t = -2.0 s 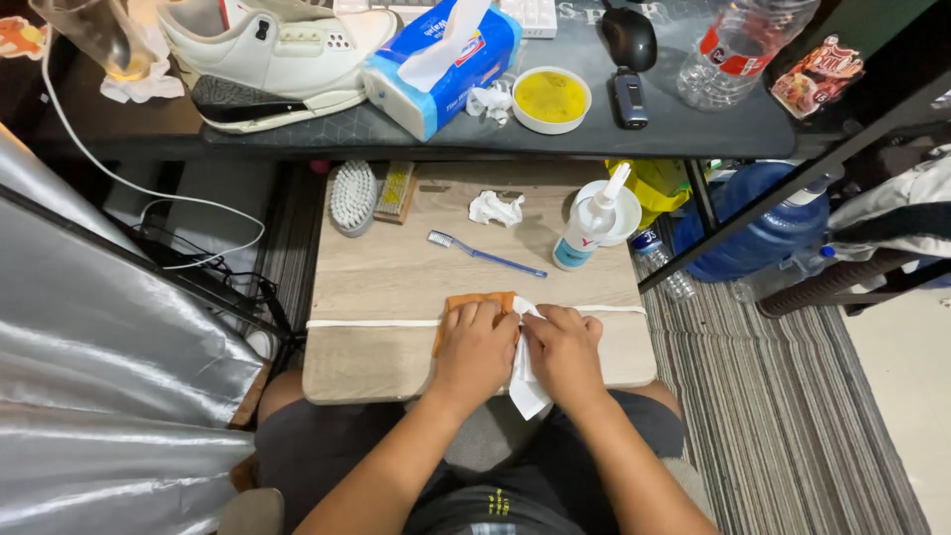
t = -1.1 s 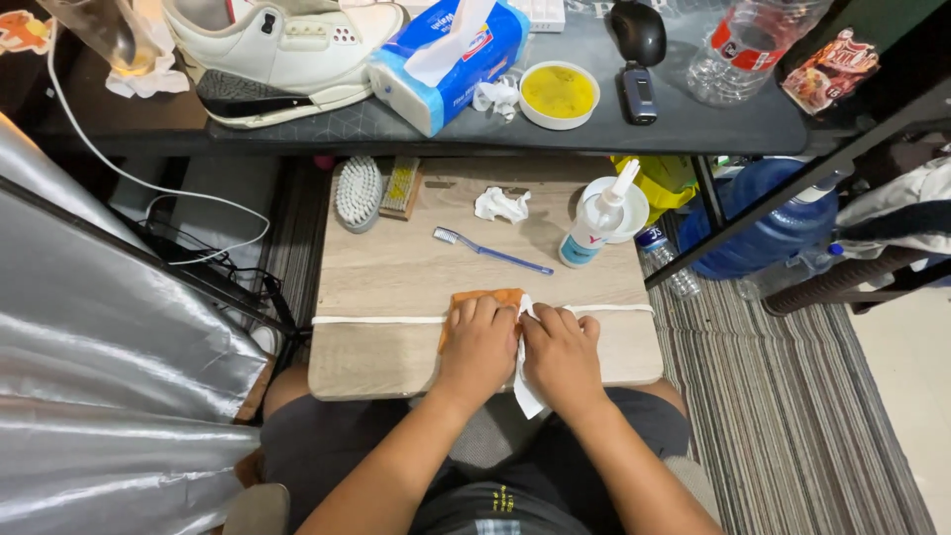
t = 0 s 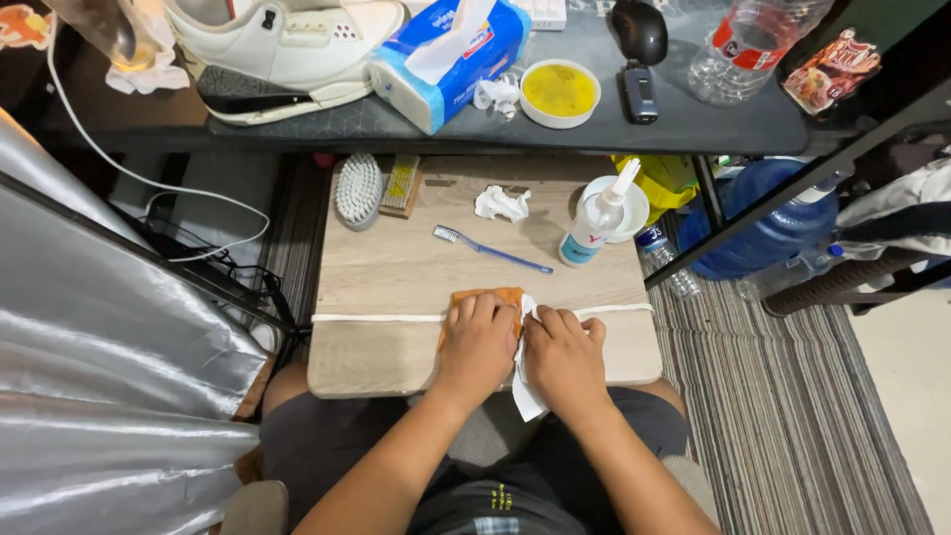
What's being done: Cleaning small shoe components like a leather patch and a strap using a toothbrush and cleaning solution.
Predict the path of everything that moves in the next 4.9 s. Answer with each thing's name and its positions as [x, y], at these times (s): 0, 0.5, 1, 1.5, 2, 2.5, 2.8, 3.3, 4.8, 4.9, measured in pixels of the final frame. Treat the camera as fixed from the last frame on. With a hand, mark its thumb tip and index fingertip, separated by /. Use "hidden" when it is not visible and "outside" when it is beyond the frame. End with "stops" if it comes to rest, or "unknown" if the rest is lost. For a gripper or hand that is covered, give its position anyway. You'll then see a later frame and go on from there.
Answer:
white tissue: [525, 372] [524, 369] [525, 368] [527, 367] [536, 364] [546, 359] [554, 356] [564, 346] [547, 340] [548, 338]
right hand: [532, 336]/[526, 321] [536, 336]/[532, 322] [538, 337]/[535, 324] [542, 339]/[540, 324] [554, 339]/[553, 324] [564, 336]/[563, 322] [571, 329]/[569, 325] [591, 319]/[583, 308] [558, 316]/[573, 320] [560, 315]/[573, 319]

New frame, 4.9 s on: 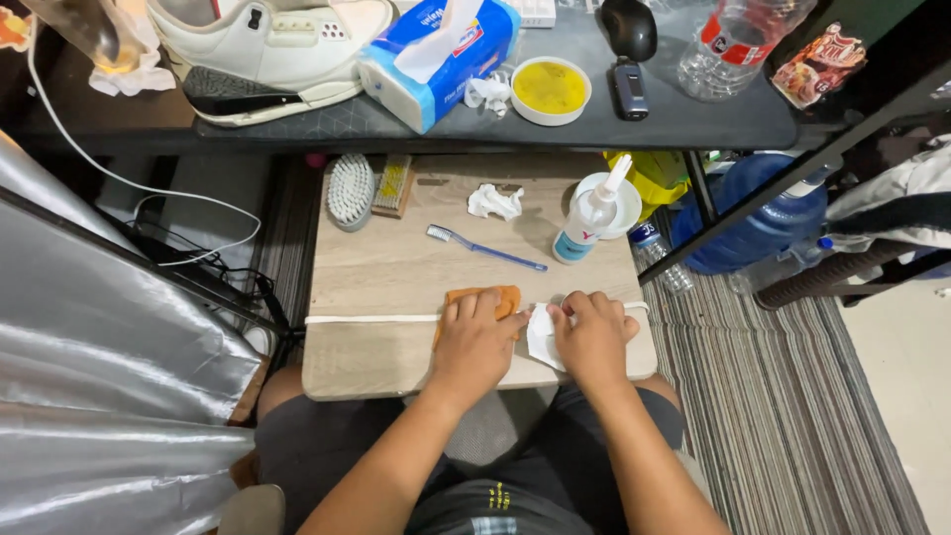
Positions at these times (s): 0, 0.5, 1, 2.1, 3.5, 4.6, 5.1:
white tissue: [542, 336] [555, 332] [570, 332] [514, 310] [512, 320] [544, 305] [525, 312]
left hand: [511, 333]/[522, 322] [510, 333]/[522, 322] [509, 333]/[521, 320] [501, 326]/[503, 315] [502, 327]/[497, 320] [506, 325]/[509, 288] [506, 326]/[509, 286]
right hand: [554, 313]/[568, 317] [566, 309]/[578, 311] [580, 308]/[595, 313] [513, 328]/[511, 321] [517, 322]/[521, 319] [547, 301]/[549, 301] [525, 312]/[528, 308]

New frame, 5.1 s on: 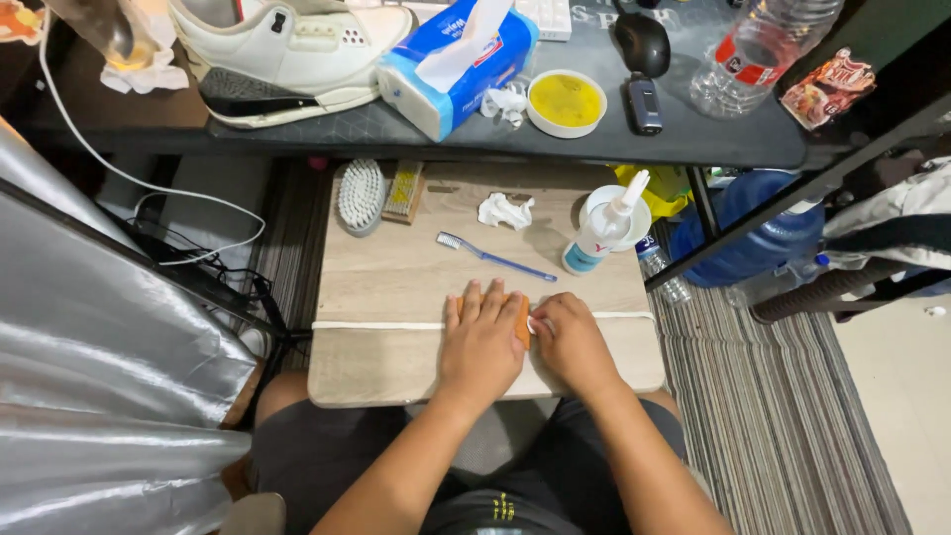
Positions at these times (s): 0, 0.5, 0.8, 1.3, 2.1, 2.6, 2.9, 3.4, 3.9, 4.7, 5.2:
white tissue: [532, 322] [532, 326] [536, 321] [527, 326] [524, 317] [541, 321] [559, 319] [546, 325] [535, 325] [550, 323] [528, 325]
right hand: [533, 322]/[535, 319] [534, 322]/[537, 320] [540, 321]/[545, 317] [530, 325]/[533, 320] [526, 322]/[522, 317] [545, 329]/[544, 325] [560, 327]/[561, 325] [541, 323]/[549, 301] [528, 340]/[526, 333] [553, 339]/[540, 329] [537, 334]/[531, 331]

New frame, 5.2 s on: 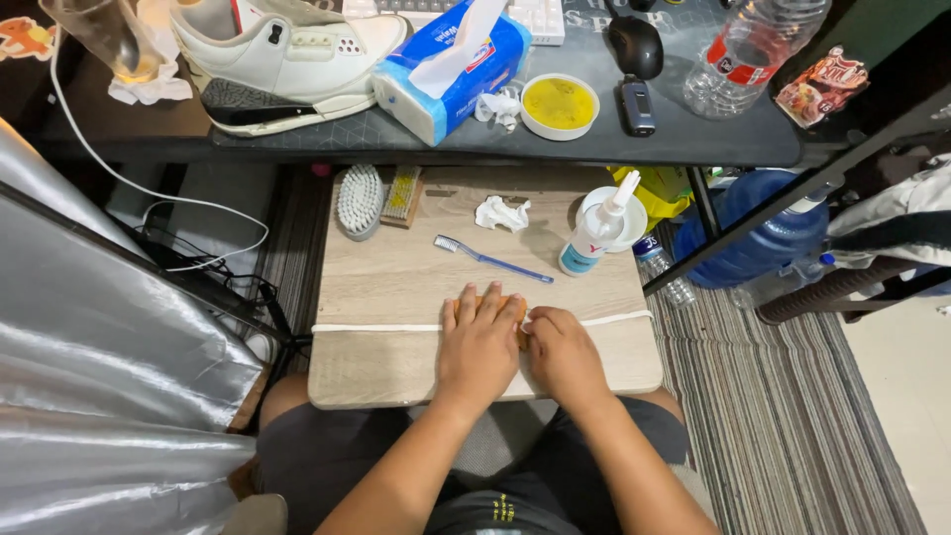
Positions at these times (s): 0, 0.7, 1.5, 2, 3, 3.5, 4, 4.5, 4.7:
white tissue: [526, 325] [530, 319] [530, 329] [529, 326] [538, 322] [544, 321] [557, 322] [567, 321] [573, 322]
left hand: [512, 327]/[518, 301] [513, 328]/[519, 300] [516, 330]/[516, 308] [518, 333]/[517, 321] [517, 332]/[519, 314] [517, 335]/[521, 320] stops
right hand: [535, 334]/[529, 331] [532, 324]/[533, 321] [530, 333]/[532, 326] [532, 334]/[532, 329] [544, 331]/[544, 325] [550, 328]/[553, 324] [558, 327]/[562, 321] [568, 325]/[572, 321] [575, 327]/[579, 321]

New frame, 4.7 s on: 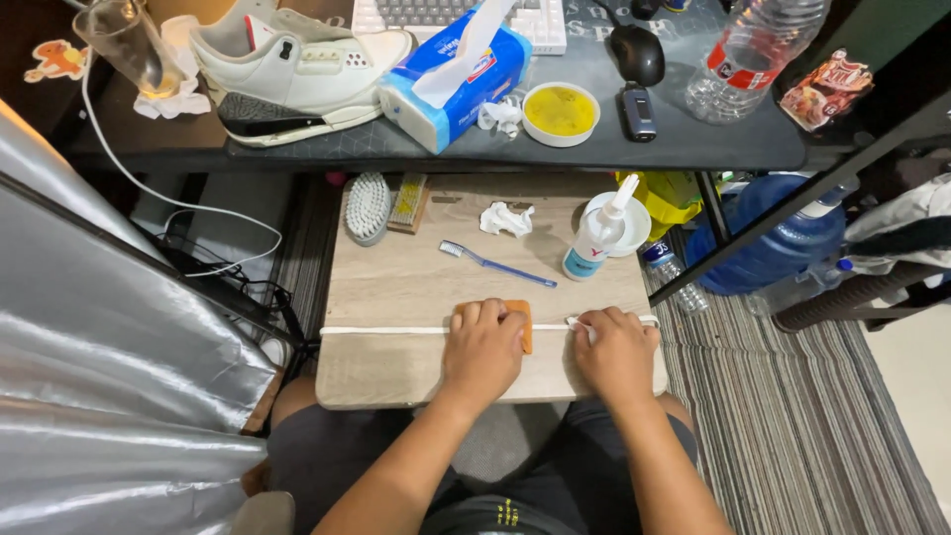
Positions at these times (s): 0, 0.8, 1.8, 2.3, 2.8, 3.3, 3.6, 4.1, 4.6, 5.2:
white tissue: [576, 324] [602, 320] [551, 325] [589, 319] [610, 314] [630, 314] [578, 324] [543, 348] [596, 338] [674, 314]
right hand: [579, 329]/[582, 324] [604, 325]/[607, 321] [555, 329]/[556, 326] [592, 324]/[595, 320] [613, 320]/[617, 315] [632, 317]/[635, 314] [588, 331]/[588, 327] [551, 354]/[553, 351] [600, 345]/[604, 342] [676, 320]/[678, 320]

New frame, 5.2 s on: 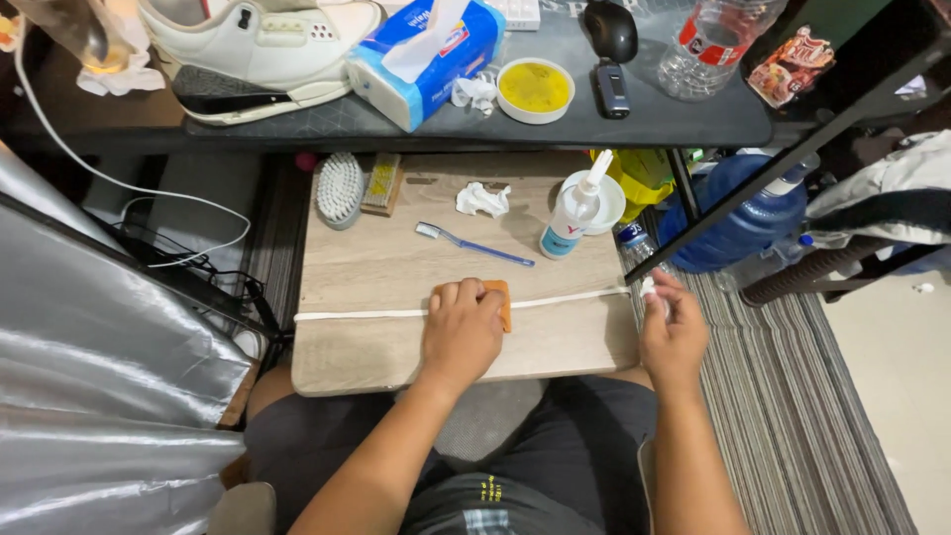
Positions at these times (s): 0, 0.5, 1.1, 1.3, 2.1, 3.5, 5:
white tissue: [649, 288] [644, 313] hidden hidden hidden hidden hidden
right hand: [651, 293]/[652, 294] [656, 296]/[662, 299] [597, 342]/[581, 300] [609, 335]/[599, 294] [589, 339]/[572, 296] [570, 343]/[565, 313] [574, 346]/[565, 326]

